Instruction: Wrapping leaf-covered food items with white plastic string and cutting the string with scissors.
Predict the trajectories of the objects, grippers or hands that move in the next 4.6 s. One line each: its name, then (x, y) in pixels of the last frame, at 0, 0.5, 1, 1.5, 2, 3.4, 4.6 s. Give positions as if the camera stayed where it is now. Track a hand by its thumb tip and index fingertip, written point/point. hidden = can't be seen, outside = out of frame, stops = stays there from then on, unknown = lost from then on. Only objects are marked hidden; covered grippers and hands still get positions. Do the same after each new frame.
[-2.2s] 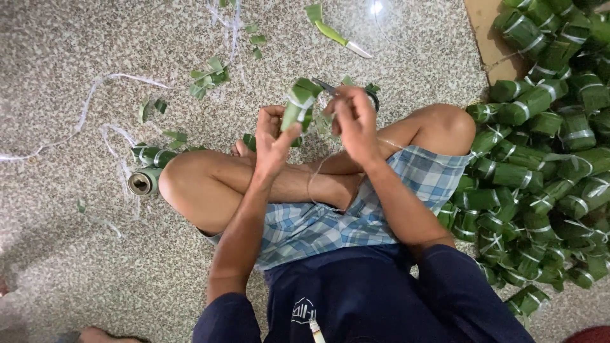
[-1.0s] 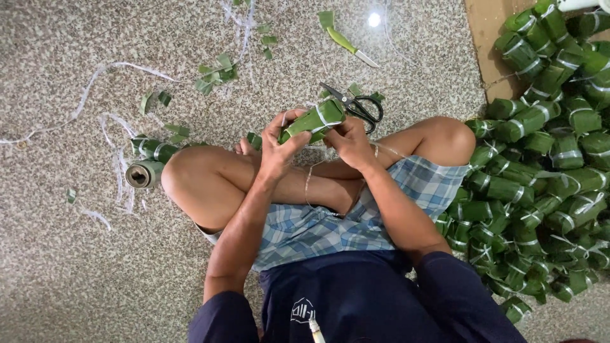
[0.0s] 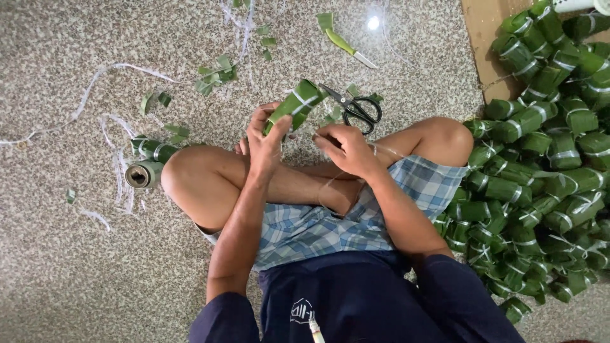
green leaf-wrapped food parcel: (294, 108) (304, 109) (300, 105) (306, 108) (293, 105) (314, 110) (297, 109)
white plastic tying string: (334, 178) (321, 173) (320, 170) (325, 168) (349, 169) (330, 162) (328, 152)
left hand: (291, 119)/(284, 107) (304, 120)/(294, 107) (298, 117)/(288, 105) (320, 139)/(293, 107) (294, 124)/(283, 111) (310, 131)/(300, 106) (281, 98)/(284, 99)
right hand: (316, 135)/(314, 138) (321, 122)/(317, 130) (303, 131)/(307, 132) (316, 126)/(317, 133) (335, 124)/(334, 139) (310, 120)/(305, 113) (298, 111)/(315, 126)

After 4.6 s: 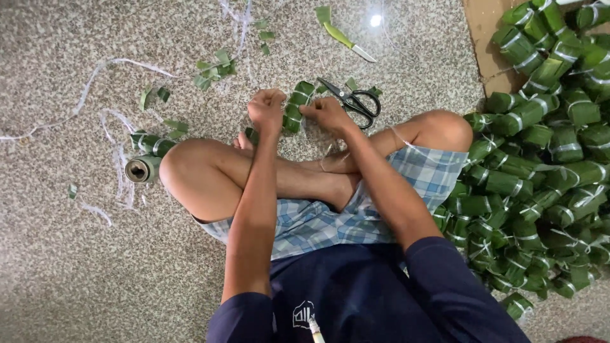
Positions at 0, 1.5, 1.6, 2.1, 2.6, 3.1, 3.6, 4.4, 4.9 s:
green leaf-wrapped food parcel: (296, 106) (304, 106) (304, 106) (307, 106) (305, 103) (306, 108) (309, 98) (310, 96) (307, 102)
white plastic tying string: (328, 149) (317, 138) (315, 138) (325, 136) (325, 137) (322, 146) (326, 143) (330, 111) (392, 139)
left hand: (280, 94)/(283, 95) (303, 100)/(306, 102) (302, 101)/(304, 102) (300, 107)/(301, 108) (300, 108)/(300, 103) (297, 107)/(295, 107) (310, 108)/(307, 103) (304, 106)/(307, 112) (303, 106)/(304, 105)
right hand: (297, 107)/(314, 122) (308, 98)/(313, 101) (309, 96)/(311, 104) (312, 98)/(305, 98) (310, 104)/(316, 106) (316, 113)/(323, 114) (314, 121)/(324, 124) (358, 71)/(360, 71) (304, 107)/(309, 106)

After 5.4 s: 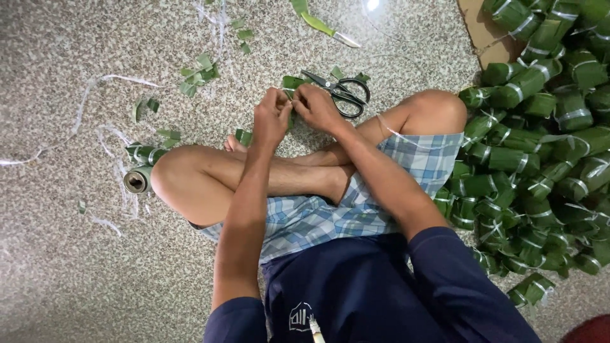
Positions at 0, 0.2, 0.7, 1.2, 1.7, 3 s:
white plastic tying string: (385, 125) (386, 126) (385, 126) (386, 126) (386, 127) (293, 96)
black-handled scissors: (338, 91) (338, 91) (338, 91) (338, 91) (338, 91) (356, 53)
left hand: (290, 105)/(286, 99) (292, 101)/(292, 96) (288, 104)/(286, 104) (290, 110)/(288, 107) (286, 106)/(286, 108) (286, 89)/(285, 87)
right hand: (294, 100)/(298, 102) (295, 102)/(300, 102) (294, 100)/(293, 102) (296, 103)/(294, 106) (296, 103)/(296, 106) (362, 65)/(374, 53)

